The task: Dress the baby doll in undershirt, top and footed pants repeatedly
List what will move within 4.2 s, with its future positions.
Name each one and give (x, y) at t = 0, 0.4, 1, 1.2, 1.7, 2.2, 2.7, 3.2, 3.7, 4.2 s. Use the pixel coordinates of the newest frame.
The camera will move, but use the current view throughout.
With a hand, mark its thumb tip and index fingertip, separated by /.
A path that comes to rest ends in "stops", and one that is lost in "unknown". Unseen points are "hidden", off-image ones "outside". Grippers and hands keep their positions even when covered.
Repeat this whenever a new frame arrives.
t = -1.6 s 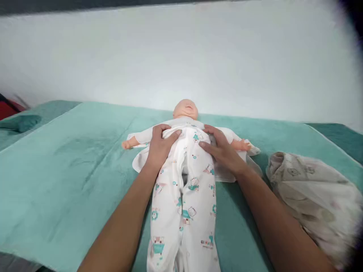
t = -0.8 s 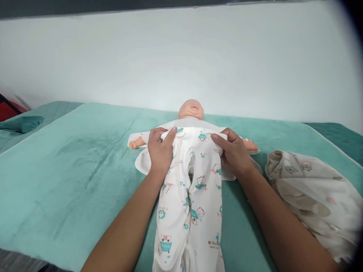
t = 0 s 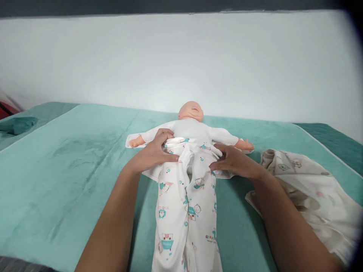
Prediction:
white baby pants with teal print: (188, 196) (187, 199) (195, 195) (193, 201) (192, 206) (194, 203) (192, 212) (194, 232) outside hidden
left hand: (179, 157)/(176, 147) (177, 148)/(171, 150) (170, 145)/(169, 146) (176, 151)/(174, 153) (177, 167)/(171, 166) (178, 165)/(172, 161) (166, 188)/(159, 193) outside/(174, 195) outside/(187, 240) unknown

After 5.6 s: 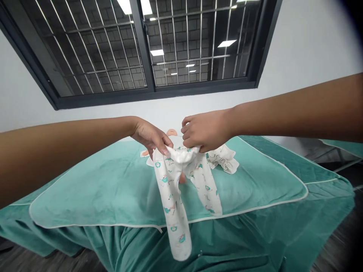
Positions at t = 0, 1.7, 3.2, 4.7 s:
baby doll with white cloth body: (175, 141) (173, 153) (132, 151) (130, 148)
white baby pants with teal print: (180, 174) (155, 187) (151, 177) (172, 158)
white baby wrap top: (149, 158) (149, 158) (149, 158) (173, 140)
left hand: (165, 156)/(172, 156) (150, 157)/(152, 152) (127, 148)/(129, 154) (168, 136)/(168, 132)
right hand: (199, 149)/(200, 149) (156, 144)/(158, 143) unknown

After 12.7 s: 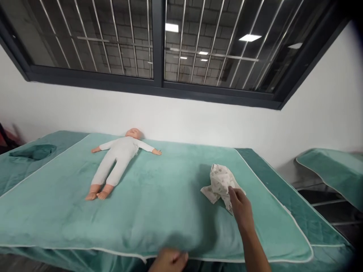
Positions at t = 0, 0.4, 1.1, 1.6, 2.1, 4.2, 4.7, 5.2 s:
cream baby undershirt: (222, 184) (220, 181) (184, 188) (182, 185) (184, 180) (200, 188) (208, 189) (201, 194)
cream baby pants with faint print: hidden hidden hidden hidden (167, 190) (159, 168) (164, 166) (204, 158)
left hand: (190, 258)/outside (184, 190)/(184, 196) (176, 180)/(182, 177) (175, 181)/(183, 180) (158, 174)/(163, 173) (159, 175)/(146, 169) (161, 170)/(158, 168) (201, 163)/(196, 160)
right hand: (228, 187)/(230, 188) (226, 186)/(227, 184) (198, 202)/(204, 193) (203, 168)/(201, 162) (224, 169)/(220, 169) (210, 179)/(207, 178) (214, 179)/(208, 175) (209, 176)/(201, 172)

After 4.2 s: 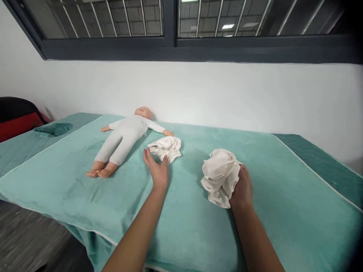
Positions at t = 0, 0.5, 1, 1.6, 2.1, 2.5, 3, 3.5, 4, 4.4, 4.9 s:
cream baby undershirt: (220, 177) (233, 179) (222, 184) (221, 182) (190, 146) (203, 170) (200, 187) (192, 172) (195, 184) (190, 179) (207, 205)
cream baby pants with faint print: (166, 148) (173, 147) (231, 134) (281, 191) (281, 191) (281, 191) (281, 191) (306, 200) (288, 209) (306, 227) (335, 251)
left hand: (166, 156)/(149, 147) (170, 151)/(166, 149) (225, 140)/(217, 136) (217, 172)/(219, 164) (200, 116)/(196, 111) (235, 133)/(242, 118) (193, 148)/(214, 146) (188, 133)/(198, 130) (199, 140)/(203, 145) (197, 131)/(194, 139) (220, 126)/(215, 132)
right hand: (237, 165)/(232, 165) (244, 166)/(234, 161) (236, 161)/(224, 156) (235, 161)/(224, 163) (225, 166)/(222, 161) (214, 180)/(209, 168) (213, 173)/(212, 172) (267, 200)/(273, 181) (284, 203)/(275, 187) (293, 225)/(291, 199) (214, 159)/(210, 158)

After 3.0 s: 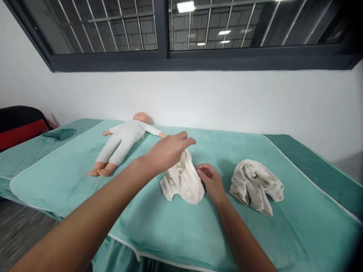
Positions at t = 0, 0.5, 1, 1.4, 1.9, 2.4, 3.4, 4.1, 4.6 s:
cream baby undershirt: (183, 180) (174, 166) (177, 176) (173, 173) (178, 188) (178, 156) (189, 158) (189, 172) (189, 167)
cream baby pants with faint print: (256, 184) (275, 190) (266, 202) (282, 217) (286, 228) stops
left hand: (178, 148)/(196, 145) (170, 135)/(179, 132) (180, 140)/(185, 145) (177, 133)/(177, 140) (184, 129)/(185, 133) (148, 128)/(155, 132) (149, 133)/(152, 129) (173, 162)/(176, 159) (180, 148)/(172, 143)
right hand: (200, 171)/(199, 169) (247, 193)/(251, 176) (264, 197)/(258, 183) (272, 216)/(271, 193) (183, 154)/(185, 154) (201, 139)/(193, 133) (233, 140)/(227, 137) (199, 160)/(197, 159) (195, 152)/(199, 143)

